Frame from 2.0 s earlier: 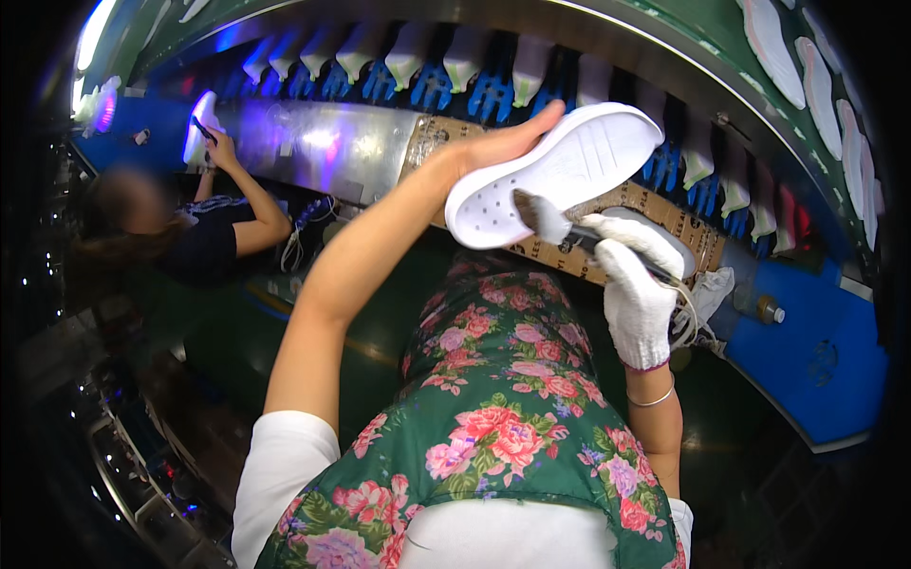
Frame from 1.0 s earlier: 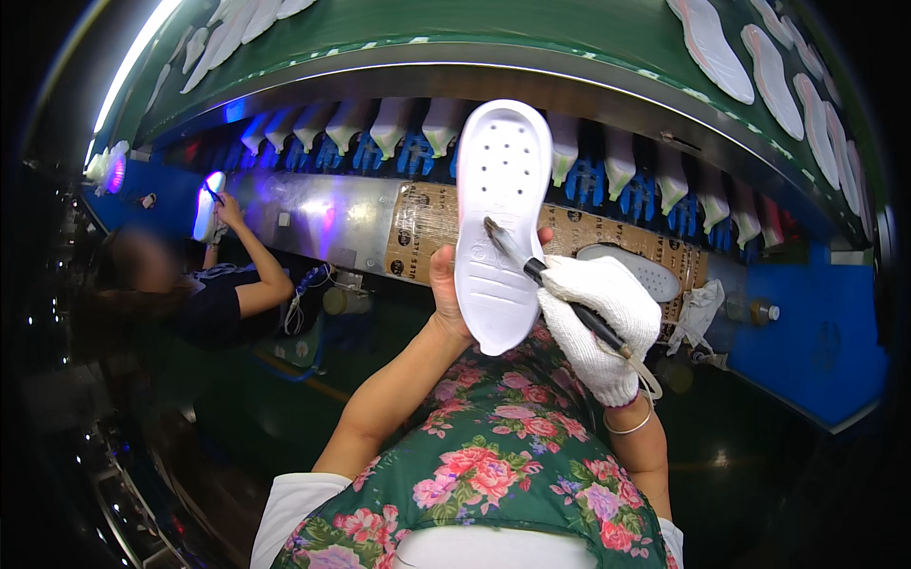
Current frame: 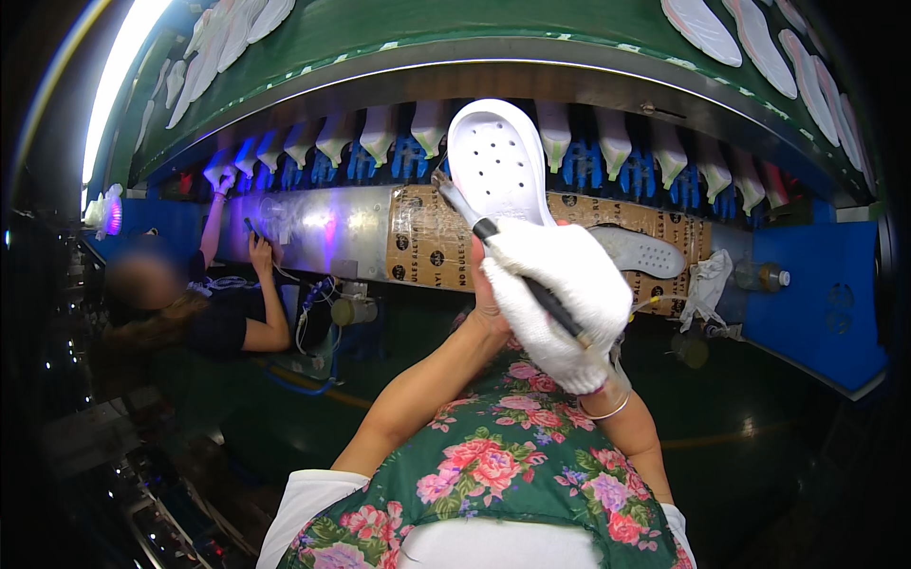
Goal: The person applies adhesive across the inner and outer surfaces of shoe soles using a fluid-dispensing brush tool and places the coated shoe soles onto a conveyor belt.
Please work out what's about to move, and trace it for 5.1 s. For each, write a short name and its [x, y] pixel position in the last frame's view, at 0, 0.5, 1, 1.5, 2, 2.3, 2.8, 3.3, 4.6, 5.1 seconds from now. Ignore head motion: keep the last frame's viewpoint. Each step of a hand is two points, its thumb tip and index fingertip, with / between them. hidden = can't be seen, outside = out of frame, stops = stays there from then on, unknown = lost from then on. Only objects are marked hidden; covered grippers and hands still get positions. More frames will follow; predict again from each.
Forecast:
white shoe sole: [503, 206] [495, 201] [475, 187] [459, 178] [478, 177] [498, 196] [519, 219] [494, 183] [472, 189] [479, 196]
glue-dispensing brush with black handle: [495, 242] [509, 234] [515, 242] [481, 286] [483, 283] [465, 313] [459, 311] [457, 302] [528, 319] [577, 316]
left hand: [454, 230]/[544, 212] [447, 217]/[533, 194] [427, 200]/[520, 176] [397, 192]/[508, 174] [395, 193]/[504, 170] [383, 196]/[500, 187] [404, 188]/[520, 192] [397, 165]/[501, 166] [387, 211]/[479, 176] [382, 211]/[490, 185]
right hand: [510, 267]/[510, 236] [514, 264]/[509, 233] [522, 267]/[523, 244] [492, 313]/[482, 298] [496, 307]/[491, 292] [481, 336]/[475, 319] [470, 346]/[456, 329] [466, 319]/[466, 298] [539, 326]/[534, 314] [592, 321]/[594, 304]

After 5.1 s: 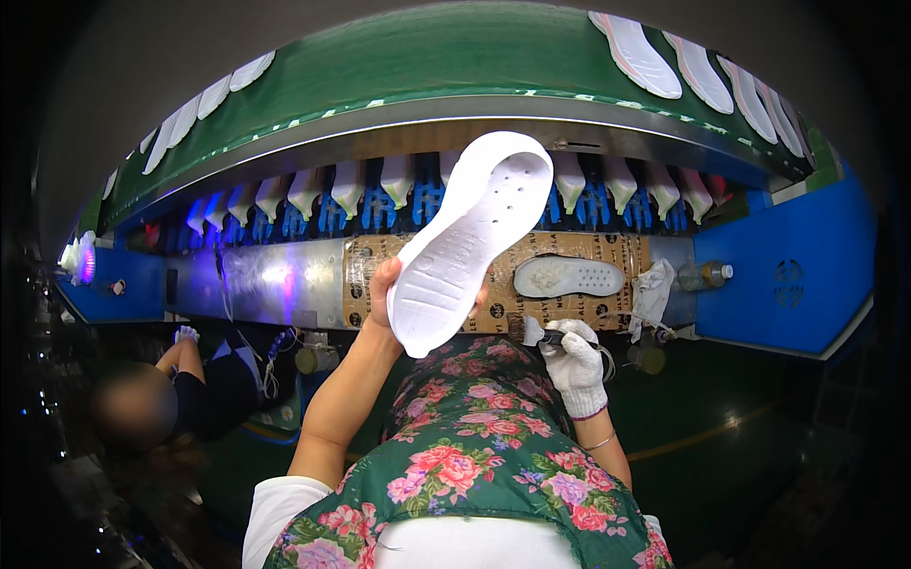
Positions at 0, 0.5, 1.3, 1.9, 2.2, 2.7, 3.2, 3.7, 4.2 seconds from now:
white shoe sole: [467, 242] [514, 152] hidden hidden hidden hidden hidden hidden hidden
white shoe sole: [252, 70] hidden hidden [215, 140] [260, 272] [413, 332] [393, 305] [377, 313] [330, 296]
glue-dispensing brush with black handle: [552, 337] [566, 342] [541, 324] [523, 315] [533, 279] [441, 297] [419, 271] [402, 273] [358, 332]
left hand: [387, 260]/[473, 232] [428, 154]/[551, 125] [415, 72]/[436, 71] [233, 144]/[222, 133] [191, 265]/[190, 238] [379, 290]/[430, 277] [353, 289]/[446, 273] [348, 294]/[419, 263] [305, 284]/[377, 255]
right hand: [566, 339]/[566, 324] [579, 345]/[579, 333] [554, 322]/[550, 312] [535, 310]/[531, 301] [552, 278]/[546, 261] [452, 303]/[450, 278] [431, 292]/[427, 272] [411, 295]/[403, 283] [381, 354]/[355, 342]

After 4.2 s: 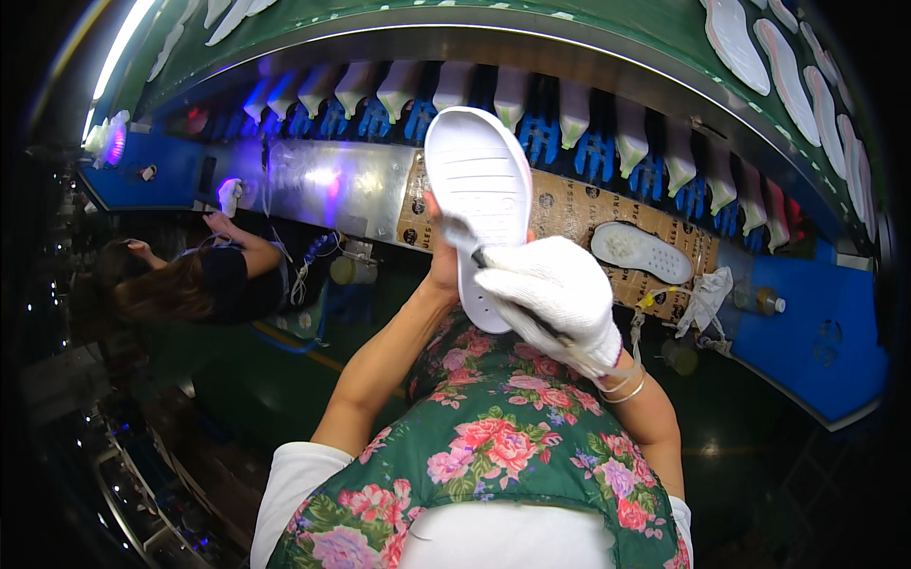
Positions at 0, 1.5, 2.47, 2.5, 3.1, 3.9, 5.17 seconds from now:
white shoe sole: [483, 213] [445, 157] [541, 216] [539, 222] [524, 235] [538, 209] [515, 220]
glue-dispensing brush with black handle: [488, 263] [498, 259] [480, 277] [479, 284] [498, 277] [577, 213] [535, 194]
left hand: [410, 189]/[512, 176] [367, 143]/[490, 134] [560, 162]/[559, 197] [571, 170]/[563, 203] [580, 210]/[546, 208] [524, 178]/[558, 188] [475, 214]/[550, 200]
right hand: [505, 295]/[487, 276] [507, 290]/[496, 272] [494, 313]/[478, 297] [493, 315]/[477, 299] [512, 297]/[505, 282] [583, 226]/[587, 206] [536, 252]/[527, 208]

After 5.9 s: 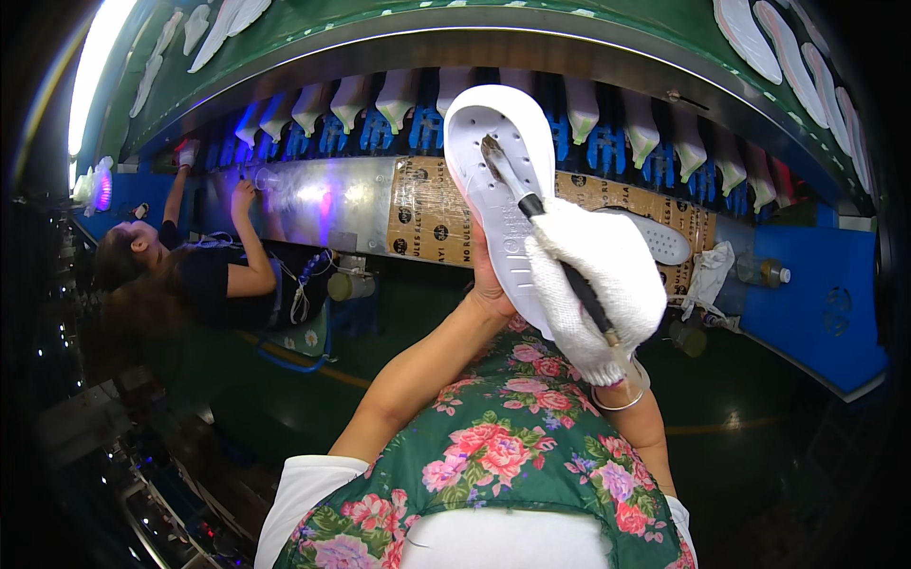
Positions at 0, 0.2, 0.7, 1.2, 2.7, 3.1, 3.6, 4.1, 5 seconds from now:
white shoe sole: [510, 206] [495, 188] [475, 167] [466, 155] [556, 177] [546, 164] [514, 166] [543, 203] hidden
glue-dispensing brush with black handle: [538, 216] [500, 238] [520, 223] [487, 279] [488, 316] [505, 293] [521, 279] [591, 270] [590, 256]
left hand: [459, 210]/[551, 195] [436, 204]/[539, 182] [424, 178]/[525, 153] [398, 160]/[516, 146] [434, 144]/[564, 168] [429, 137]/[558, 157] [448, 140]/[537, 150] [456, 169]/[552, 175] outside
right hand: [534, 264]/[538, 233] [515, 264]/[515, 236] [529, 256]/[522, 237] [507, 298]/[495, 279] [506, 350]/[492, 331] [515, 318]/[515, 299] [530, 303]/[529, 285] [600, 291]/[606, 269] [597, 261]/[601, 244]

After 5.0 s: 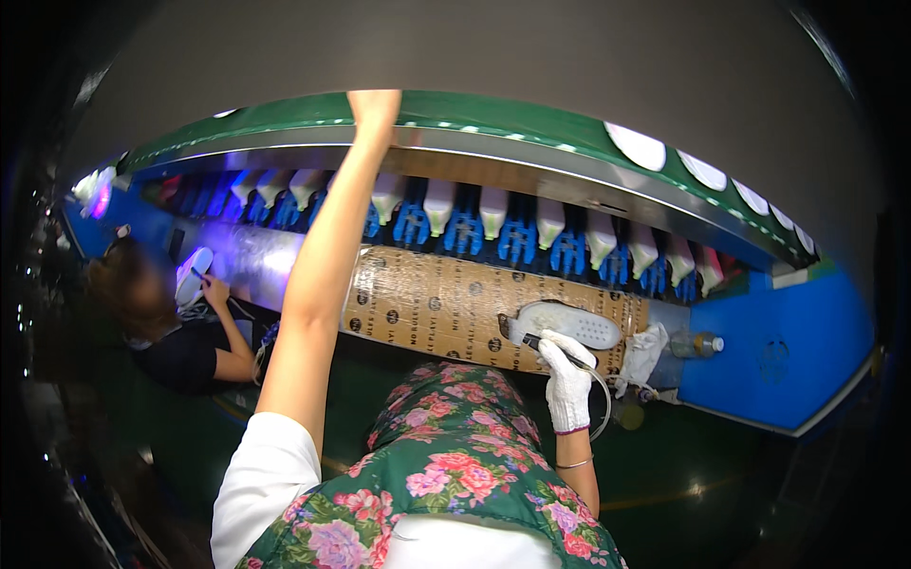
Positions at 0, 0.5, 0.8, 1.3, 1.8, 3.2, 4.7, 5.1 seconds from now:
white shoe sole: hidden hidden hidden [318, 83] [309, 308] [407, 329] [349, 258] [362, 249]
glue-dispensing brush with black handle: [537, 341] [535, 340] [543, 349] [524, 337] [508, 310] [415, 311] [383, 338] [385, 346]
left hand: [396, 62]/[388, 55] [662, 182]/[672, 171] [631, 175]/[644, 160] [343, 81]/[334, 70] [270, 250]/[283, 233] [370, 305]/[439, 292] [308, 258]/[398, 255] [314, 230]/[402, 234]
right hand: [543, 345]/[547, 331] [544, 344]/[548, 332] [550, 351]/[553, 340] [536, 337]/[537, 326] [524, 314]/[519, 296] [425, 331]/[424, 318] [395, 365]/[380, 352] [398, 367]/[383, 352]

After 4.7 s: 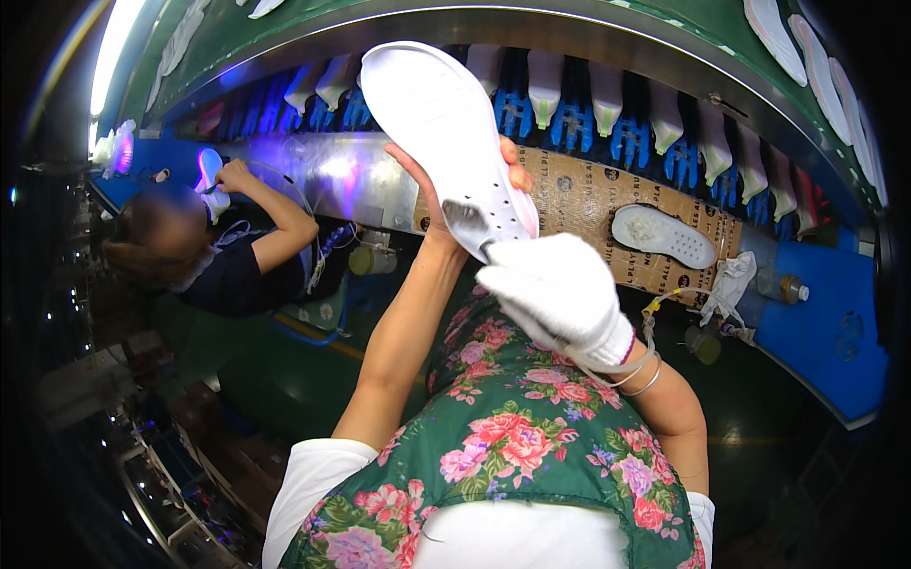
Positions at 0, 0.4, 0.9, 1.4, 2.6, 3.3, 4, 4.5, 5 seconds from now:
white shoe sole: [453, 149] [468, 136] [525, 152] [556, 207] [550, 190] [529, 179] [546, 164] [540, 147] [515, 119]
glue-dispensing brush with black handle: [494, 256] [496, 266] [503, 274] [519, 253] [593, 191] [578, 204] [550, 173] [578, 180] [536, 228]
left hand: [381, 154]/[507, 145] [386, 119]/[507, 118] [470, 101]/[565, 143] [588, 160]/[570, 191] [543, 162]/[577, 161] [458, 184]/[563, 158] [507, 183]/[581, 181] [472, 152]/[563, 129] [449, 129]/[571, 117]
right hand: [507, 289]/[492, 276] [511, 292]/[496, 276] [521, 305]/[507, 284] [534, 280]/[524, 260] [600, 204]/[603, 182] [578, 241]/[585, 213] [555, 215]/[558, 184] [576, 214]/[582, 193] [548, 255]/[549, 236]

